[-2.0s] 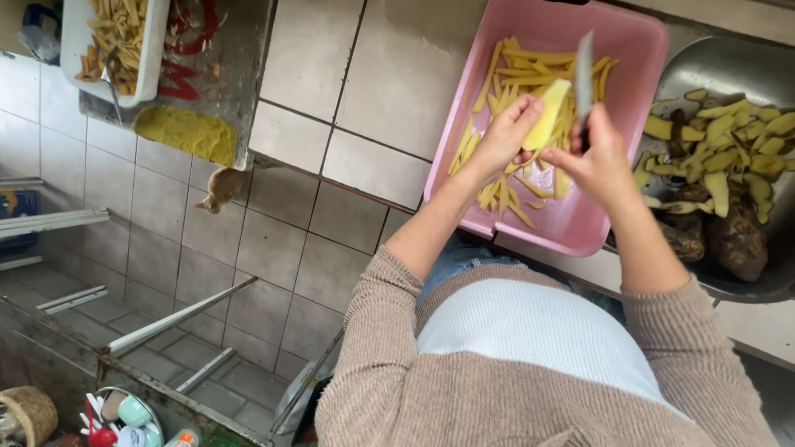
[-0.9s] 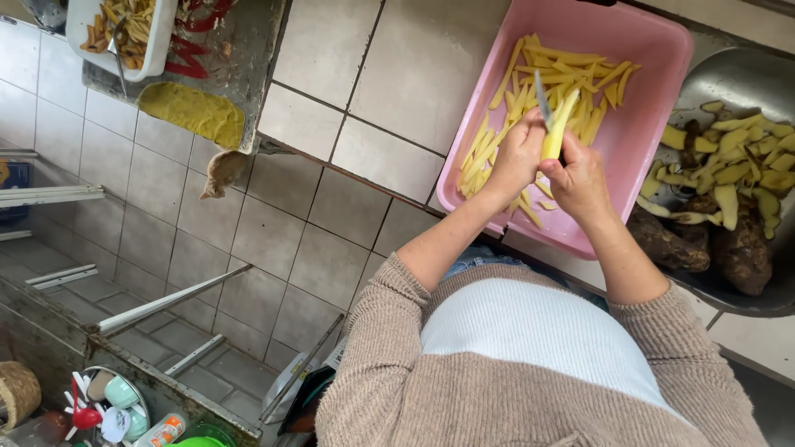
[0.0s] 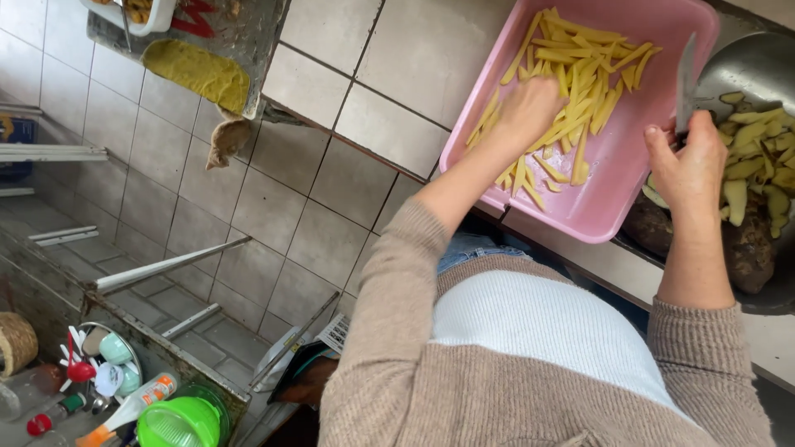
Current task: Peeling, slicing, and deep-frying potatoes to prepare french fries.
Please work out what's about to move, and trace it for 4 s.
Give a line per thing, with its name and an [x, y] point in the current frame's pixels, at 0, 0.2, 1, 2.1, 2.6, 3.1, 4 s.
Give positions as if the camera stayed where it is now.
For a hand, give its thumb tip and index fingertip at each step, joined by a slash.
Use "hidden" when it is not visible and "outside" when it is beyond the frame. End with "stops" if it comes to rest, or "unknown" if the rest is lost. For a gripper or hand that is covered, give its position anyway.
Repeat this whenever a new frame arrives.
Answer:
pink plastic tub: [579, 109] [579, 109] [579, 109] [564, 118] [464, 152] [341, 192] [220, 186]
black-handled knife: [684, 99] [661, 95] [619, 72] [655, 170] [585, 101] hidden hidden
pile of raw potato strips: [565, 99] [565, 99] [565, 99] [517, 120] [422, 180] [299, 215] [177, 218]
left hand: [562, 102]/[548, 101] [549, 78]/[555, 67] [577, 110]/[587, 104] [443, 177]/[435, 148] [406, 234]/[402, 204] [344, 260]/[337, 243] [234, 234]/[236, 227]
right hand: [652, 135]/[671, 137] [633, 133]/[653, 129] [574, 118]/[610, 110] [626, 163]/[648, 147] [599, 119]/[596, 112] unknown

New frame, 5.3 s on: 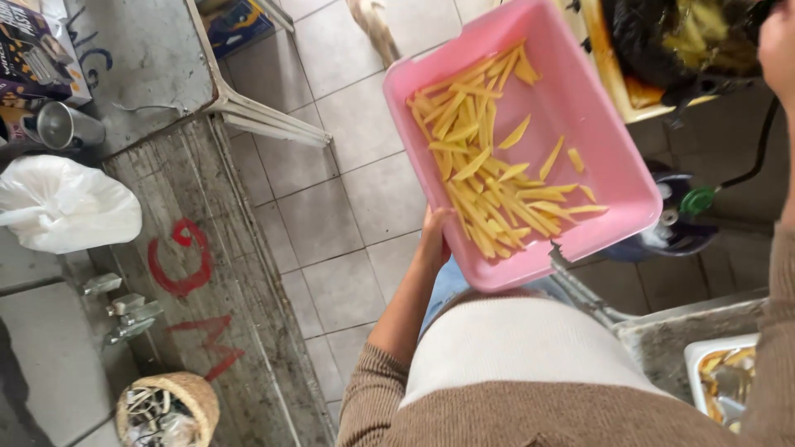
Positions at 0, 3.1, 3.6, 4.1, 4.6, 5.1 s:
pink plastic tub: [522, 147] hidden hidden hidden outside outside
left hand: [450, 213]/[450, 190] outside outside outside/[382, 0] outside/[499, 17] outside

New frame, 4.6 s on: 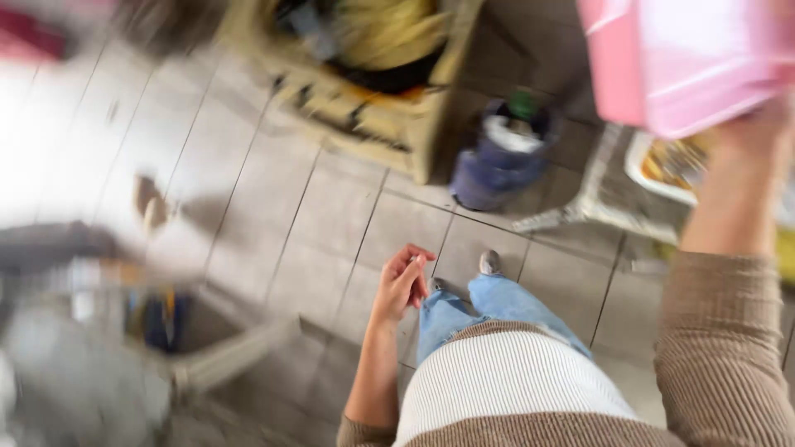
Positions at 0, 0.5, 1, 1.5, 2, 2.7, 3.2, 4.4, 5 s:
pink plastic tub: [683, 60] [750, 106] outside outside outside outside outside hidden hidden
slotted metal spatula: [572, 23] [572, 23] [572, 23] [572, 23] [572, 23] [572, 23] [572, 23] [572, 23] [632, 7]
left hand: [422, 256]/[433, 260] [524, 50]/[543, 60] outside outside outside outside outside [600, 224]/[590, 223] [425, 118]/[422, 116]
right hand: [649, 51]/[650, 33] [752, 188]/[773, 181] outside outside outside outside outside [489, 4]/[503, 16] [632, 47]/[657, 17]

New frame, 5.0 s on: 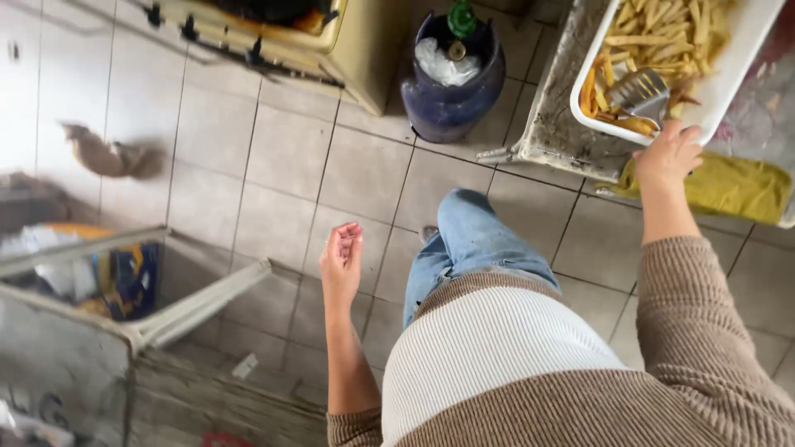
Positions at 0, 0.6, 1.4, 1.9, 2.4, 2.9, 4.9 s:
slotted metal spatula: [651, 107] [643, 79] [420, 1] [372, 10] outside outside hidden
left hand: [360, 238]/[356, 229] [361, 206]/[359, 195] [315, 190]/[313, 179] [310, 166]/[308, 157] [313, 173]/[310, 161] [337, 118]/[339, 108] outside
right hand: [636, 154]/[675, 128] [652, 138]/[640, 144] [482, 47]/[475, 41] [462, 43]/[452, 35] [535, 7]/[535, 4] outside [459, 20]/outside

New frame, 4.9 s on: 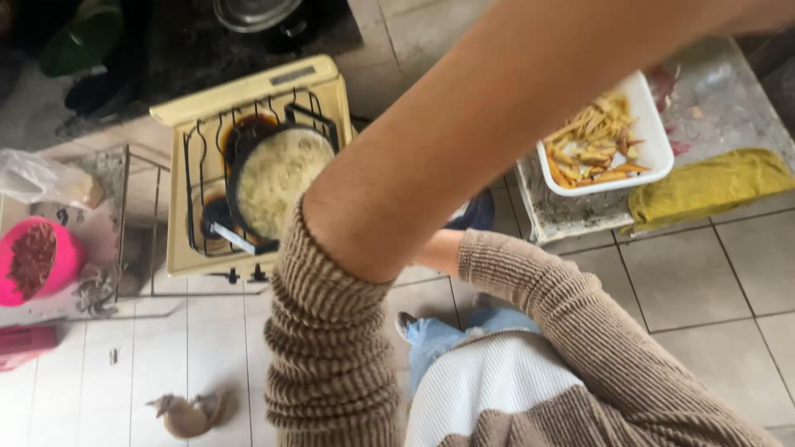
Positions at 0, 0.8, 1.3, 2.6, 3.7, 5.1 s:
slotted metal spatula: hidden [323, 242] [359, 219] [406, 230] [427, 207] [597, 203]
left hand: [669, 86]/[626, 34] [537, 238]/[543, 176] [414, 341]/[412, 338] [392, 392]/[389, 387] [393, 386]/[391, 379] [471, 325]/[470, 321]
right hand: [399, 225]/[375, 224] [378, 243]/[355, 217] [385, 211]/[386, 210] [424, 214]/[425, 214] [469, 206]/[459, 203] [619, 231]/[621, 218]

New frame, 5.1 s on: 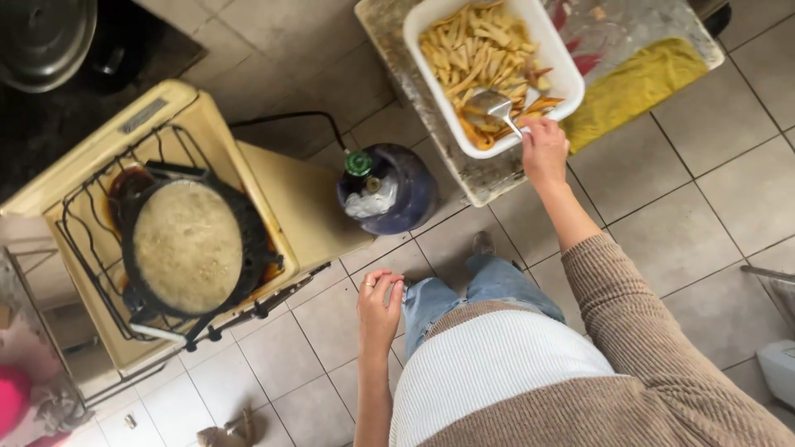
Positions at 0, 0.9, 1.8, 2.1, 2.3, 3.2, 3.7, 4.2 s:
slotted metal spatula: [502, 112] [503, 83] [503, 83] hidden hidden hidden hidden hidden
yellow cloth: [631, 89] [559, 161] [389, 304] [472, 395] [544, 442] [631, 431] [739, 297] outside
left hand: [398, 283]/[397, 278] [437, 224]/[441, 215] [409, 311]/[398, 297] [486, 388]/[471, 385] [541, 435]/[525, 439] [627, 417]/[613, 418] [720, 295]/[706, 299] [757, 401]/[753, 406]
right hand: [531, 134]/[531, 121] [576, 143]/[564, 135] [403, 316]/[391, 300] [478, 382]/[476, 375] [540, 430]/[536, 419] [618, 378]/[600, 380] [738, 269]/[705, 281] [631, 256]/[617, 257]

